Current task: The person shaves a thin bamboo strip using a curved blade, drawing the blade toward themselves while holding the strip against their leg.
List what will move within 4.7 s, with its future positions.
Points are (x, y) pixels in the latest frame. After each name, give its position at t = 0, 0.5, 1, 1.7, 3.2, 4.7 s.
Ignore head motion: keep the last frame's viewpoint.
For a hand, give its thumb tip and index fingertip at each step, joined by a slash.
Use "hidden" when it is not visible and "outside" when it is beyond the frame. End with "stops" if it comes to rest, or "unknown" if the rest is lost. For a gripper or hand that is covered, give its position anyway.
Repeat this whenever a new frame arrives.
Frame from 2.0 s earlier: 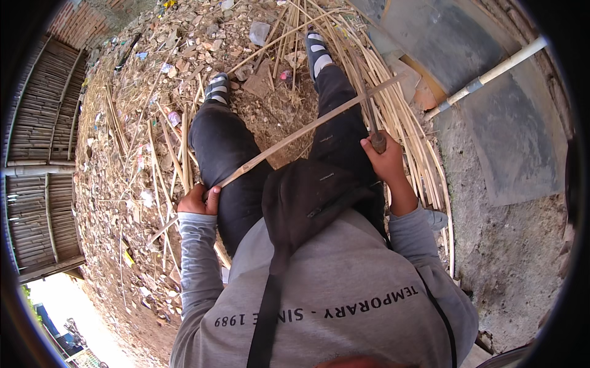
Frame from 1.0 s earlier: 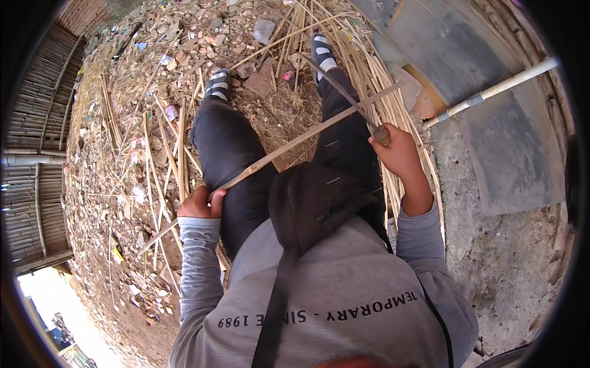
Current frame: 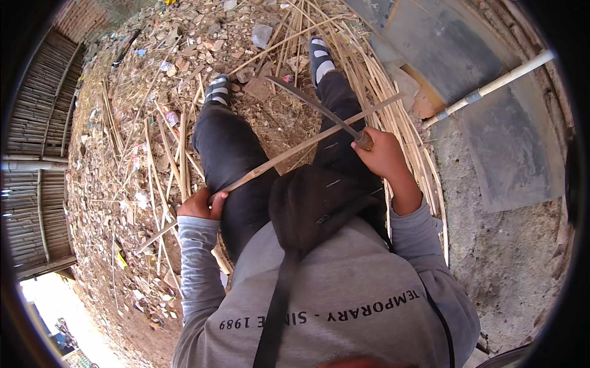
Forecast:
curved blade with wooden handle: (325, 111) (327, 110) (325, 108) (343, 102) (341, 102) (346, 104)

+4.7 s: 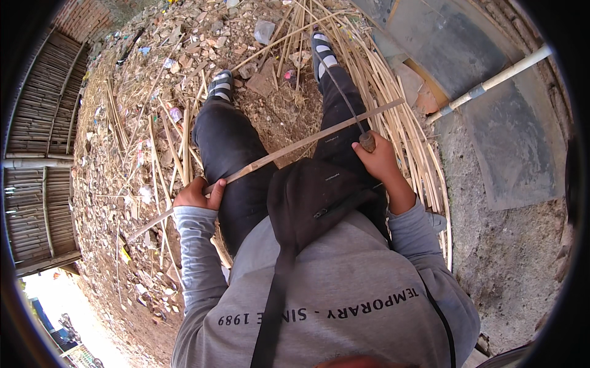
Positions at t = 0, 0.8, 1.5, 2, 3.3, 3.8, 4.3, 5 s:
curved blade with wooden handle: (345, 98) (338, 95) (328, 100) (334, 87) (330, 96) (320, 106) stops
right hand: (355, 145)/(363, 143) (362, 134)/(370, 128) (360, 134)/(369, 131) (358, 129)/(367, 127) (356, 137)/(365, 133) (351, 143)/(361, 139) (348, 146)/(358, 141) (348, 147)/(356, 139)

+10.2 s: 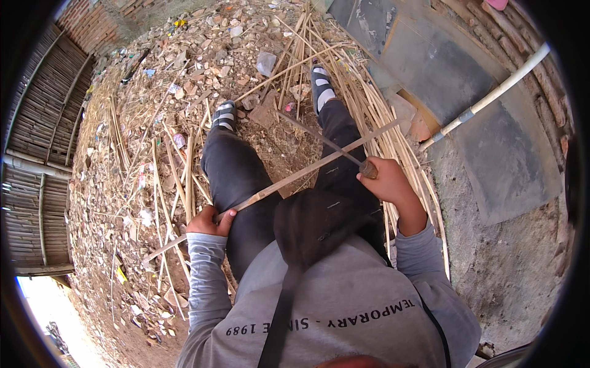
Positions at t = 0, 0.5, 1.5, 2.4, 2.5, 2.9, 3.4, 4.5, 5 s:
curved blade with wooden handle: (328, 143) (318, 158) (325, 148) (320, 155) (325, 154) (310, 162) (322, 160) (343, 140) (328, 154)
right hand: (359, 178)/(366, 171) (350, 188)/(357, 182) (356, 179)/(363, 171) (356, 185)/(362, 177) (356, 184)/(362, 176) (348, 186)/(355, 180) (357, 186)/(363, 178) (364, 182)/(371, 177) (356, 188)/(362, 180)

